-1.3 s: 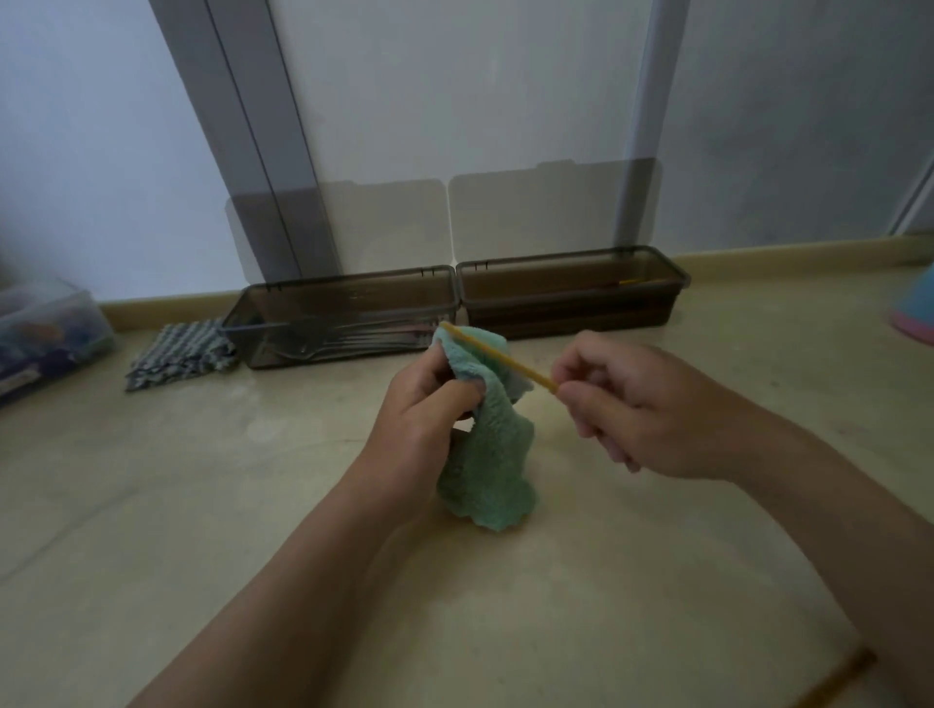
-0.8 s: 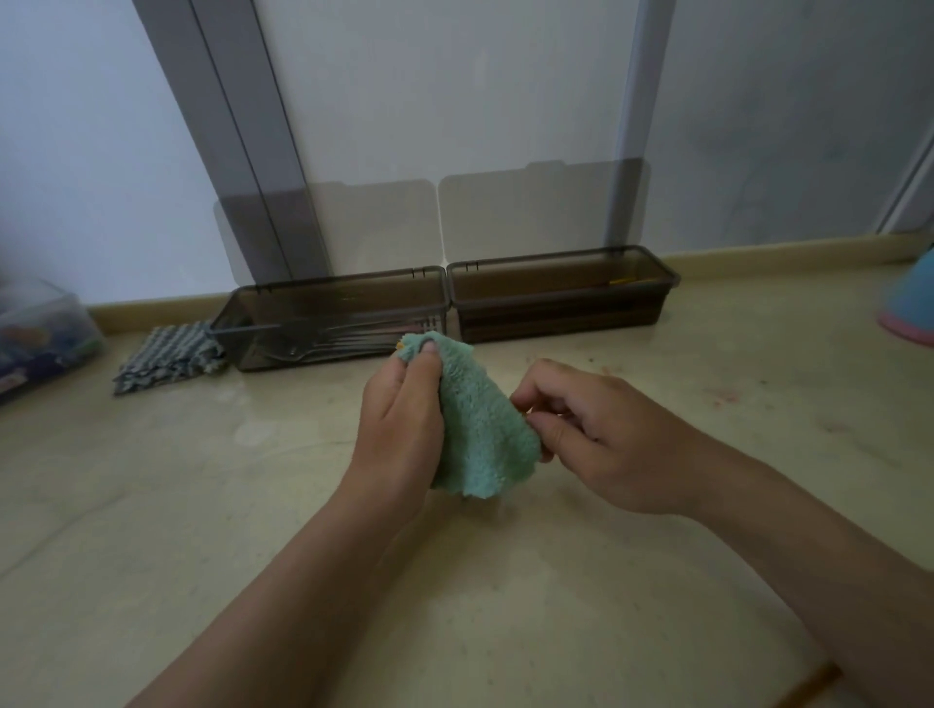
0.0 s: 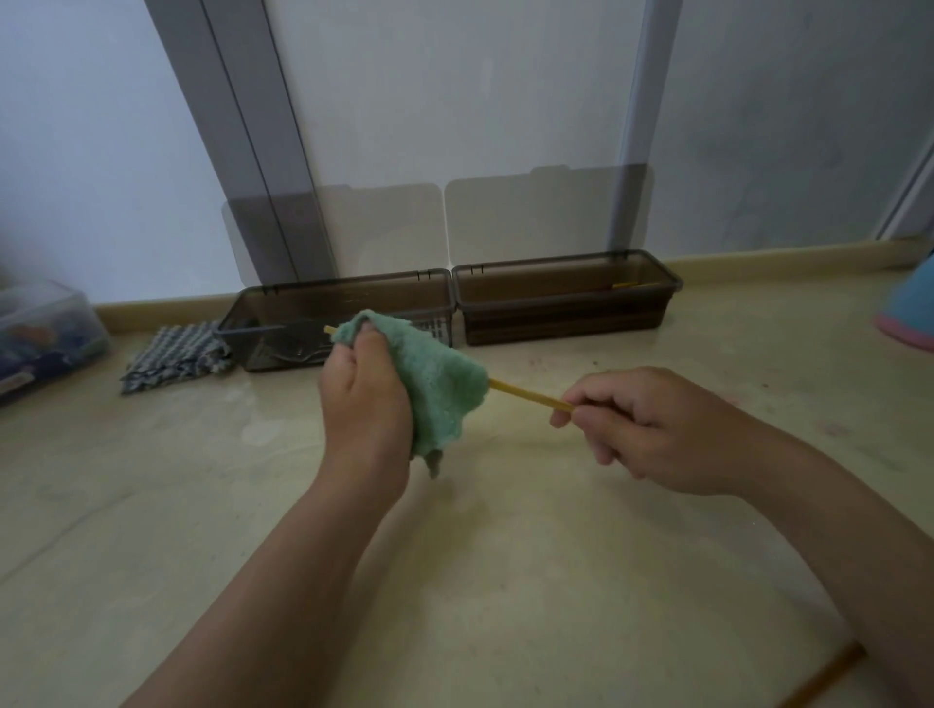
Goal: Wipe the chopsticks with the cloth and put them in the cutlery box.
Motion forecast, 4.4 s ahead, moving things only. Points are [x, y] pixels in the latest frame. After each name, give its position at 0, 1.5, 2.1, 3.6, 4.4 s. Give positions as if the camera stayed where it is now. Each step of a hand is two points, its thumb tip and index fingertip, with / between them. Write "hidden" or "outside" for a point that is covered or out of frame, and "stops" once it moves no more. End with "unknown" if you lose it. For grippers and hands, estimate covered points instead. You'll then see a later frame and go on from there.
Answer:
green cloth: [428, 382] [522, 549] [485, 519] [548, 593] [548, 607]
light wooden chopstick: [493, 384] [608, 344] [555, 274] hidden hidden
brown wooden chopstick: [832, 672] [832, 672] [832, 672] [832, 672] [616, 526]
left hand: [370, 324]/[406, 328] [565, 468]/[536, 492] [505, 428]/[481, 456] [584, 510]/[557, 536] [540, 499]/[569, 504]
right hand: [571, 408]/[553, 426] [617, 328]/[594, 338] [581, 274]/[553, 274] [799, 658]/[754, 640] [647, 531]/[644, 551]

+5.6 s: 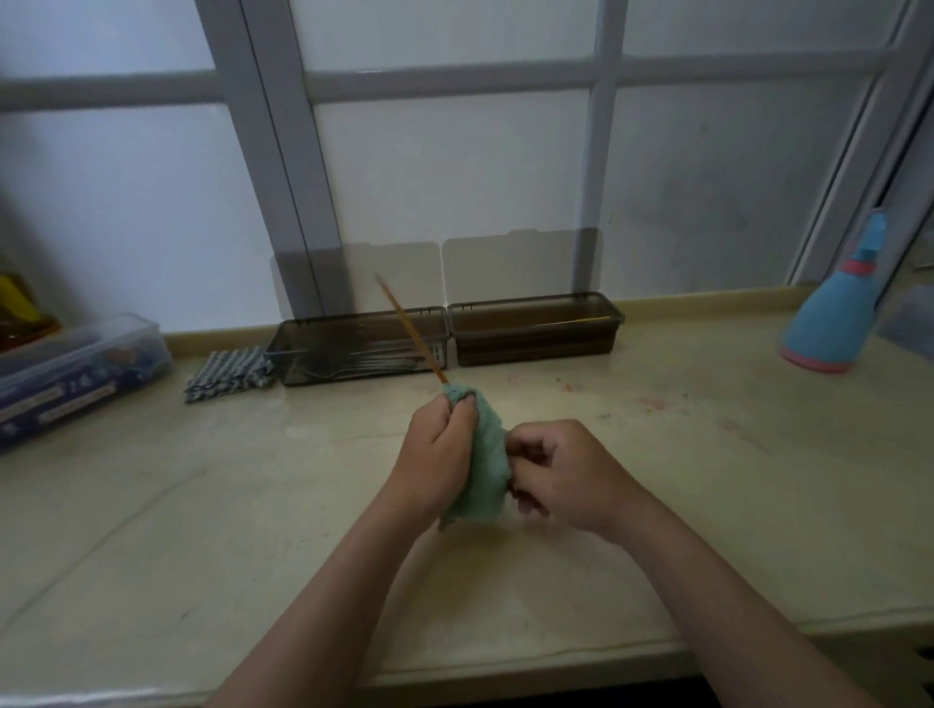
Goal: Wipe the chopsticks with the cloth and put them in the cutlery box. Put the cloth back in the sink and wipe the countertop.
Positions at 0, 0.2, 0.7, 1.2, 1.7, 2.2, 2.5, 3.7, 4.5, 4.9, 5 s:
green cloth: [483, 460] [493, 504] [478, 530] [432, 417] [427, 420] [446, 365] [468, 377] [313, 439] [199, 434] outside outside
brown wooden chopstick: [435, 368] [501, 365] [528, 273] hidden hidden hidden hidden hidden hidden hidden hidden
left hand: [472, 394]/[482, 423] [509, 426]/[516, 451] [488, 442]/[477, 472] [426, 376]/[443, 363] [440, 386]/[443, 361] [412, 363]/[445, 368] [415, 364]/[447, 339] [294, 337]/[322, 351] [145, 308]/[182, 307] outside outside
right hand: [507, 453]/[488, 463] [502, 380]/[482, 387] [535, 287]/[518, 296] [534, 320]/[510, 317] [409, 324]/[406, 335] [490, 233]/[469, 255] [460, 230]/[436, 250] [323, 266]/[296, 310] [235, 487]/[214, 517] [116, 404]/[111, 416] outside

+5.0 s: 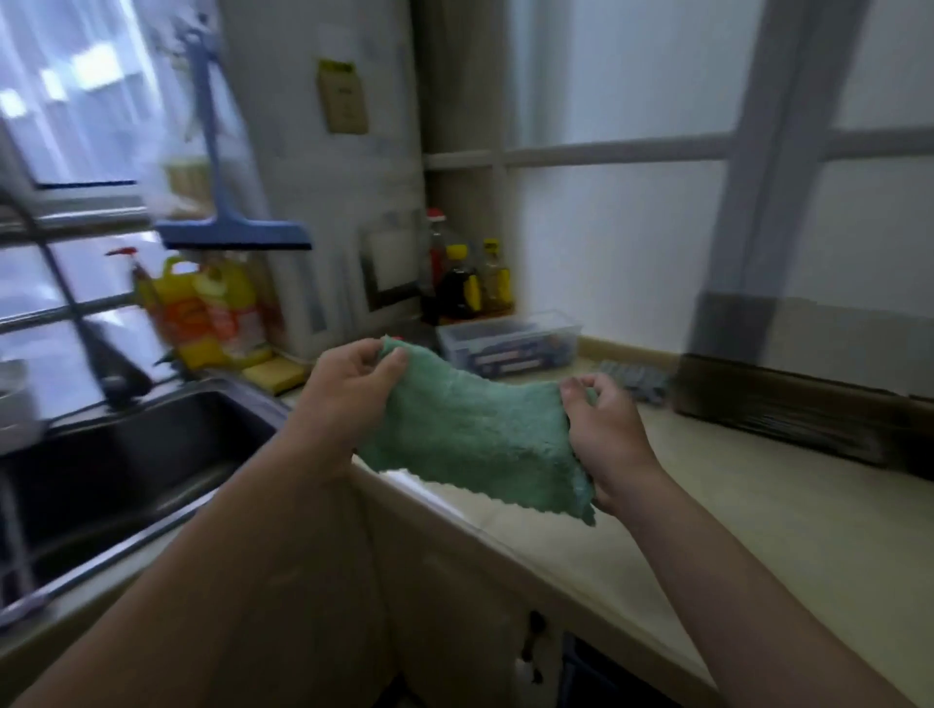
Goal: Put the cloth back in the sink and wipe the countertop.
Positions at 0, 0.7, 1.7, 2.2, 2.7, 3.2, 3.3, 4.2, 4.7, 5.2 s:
green cloth: [474, 432] outside hidden hidden hidden hidden hidden hidden hidden hidden
grey and white striped cloth: [633, 378] [633, 378] [633, 378] [639, 378] [649, 422] [646, 430] [662, 424] [713, 461] [572, 539] [585, 523]
left hand: [405, 350]/[419, 360] outside [630, 387]/[632, 382] [652, 392]/[647, 379] [647, 400]/[649, 398] [656, 414]/[655, 402] [686, 412]/[681, 399] [543, 420]/[539, 407] stops
right hand: [564, 376]/[557, 391] outside [645, 423]/[642, 430] [699, 429]/[695, 436] [712, 440]/[708, 450] [736, 434]/[727, 442] [739, 415]/[733, 417] [623, 444]/[631, 413] [568, 527]/[552, 486] [579, 508]/[565, 467]

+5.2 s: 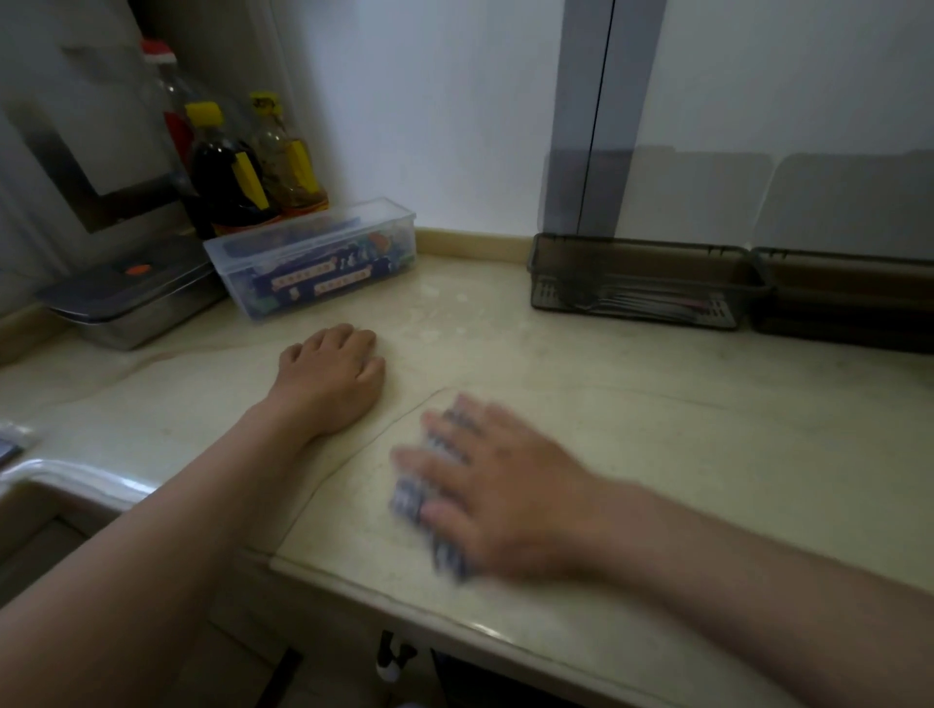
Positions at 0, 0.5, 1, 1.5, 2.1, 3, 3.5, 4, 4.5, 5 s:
grey and white striped cloth: [433, 493] [473, 516] [566, 545] [596, 539] [628, 400] [618, 392] [786, 426] [829, 423] [833, 475] [909, 611]
left hand: [379, 354]/[375, 328] [379, 353]/[374, 328] [378, 352]/[375, 332] [378, 352]/[375, 328] [389, 354]/[383, 329] [594, 434]/[582, 386] stops
right hand: [421, 478]/[402, 419] [477, 514]/[436, 464] [562, 549]/[506, 490] [608, 533]/[554, 481] [633, 379]/[602, 350] [606, 392]/[595, 357] [799, 425]/[752, 387] [822, 445]/[765, 410] [868, 493]/[804, 442] outside/[833, 580]

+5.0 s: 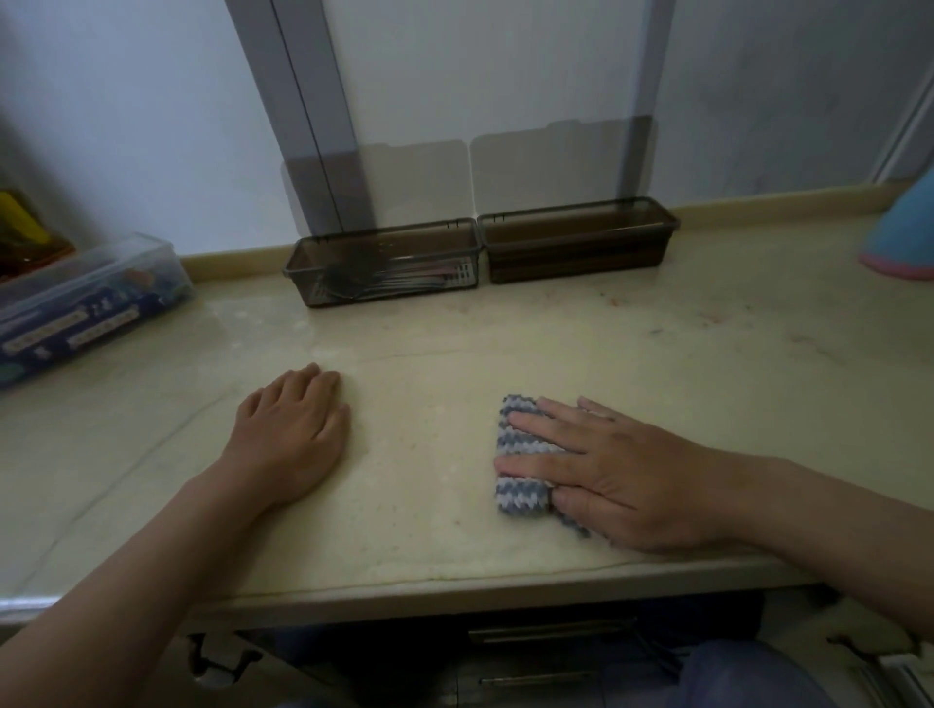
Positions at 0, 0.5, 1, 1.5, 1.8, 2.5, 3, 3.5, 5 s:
grey and white striped cloth: [528, 455] [537, 482] [609, 326] [612, 362] [628, 427] [701, 475] [622, 478] [559, 501] [510, 457]
left hand: [345, 400]/[338, 370] [538, 370]/[544, 346] [516, 355]/[526, 333] [512, 356]/[526, 338] [512, 355]/[525, 340] [508, 361]/[524, 341] [513, 359]/[521, 338] [531, 403]/[527, 405] [497, 424]/[478, 416]
right hand: [559, 489]/[499, 452] [547, 490]/[500, 450] [606, 350]/[575, 324] [642, 365]/[607, 343] [631, 451]/[600, 441] [722, 506]/[660, 465] [625, 518]/[580, 470] [568, 458]/[572, 434] [517, 406]/[531, 397]

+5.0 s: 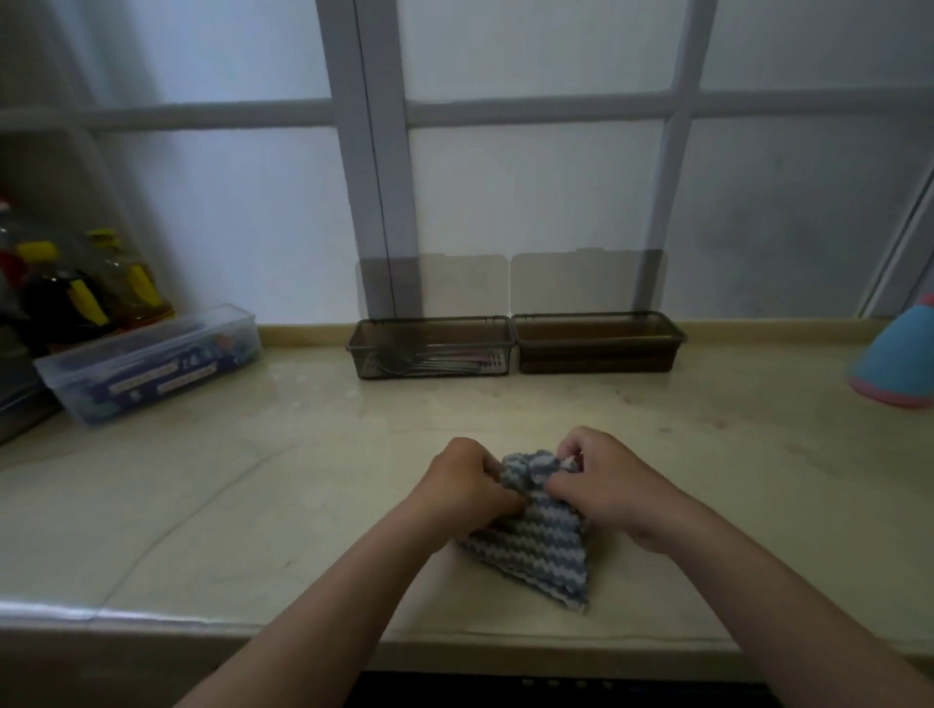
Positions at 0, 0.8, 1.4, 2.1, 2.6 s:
grey and white striped cloth: [536, 526] [284, 357] [318, 346] stops
translucent cutlery box lid: [433, 286] [433, 286] [433, 286] [449, 295] [446, 331]
left hand: [524, 497]/[507, 489] [279, 348]/[288, 342] [350, 298]/[351, 279] [479, 248]/[459, 259] [467, 280]/[450, 287]
right hand: [543, 482]/[555, 475] [341, 380]/[341, 365] [437, 379]/[424, 379] [580, 316]/[568, 315] [566, 262]/[571, 253]

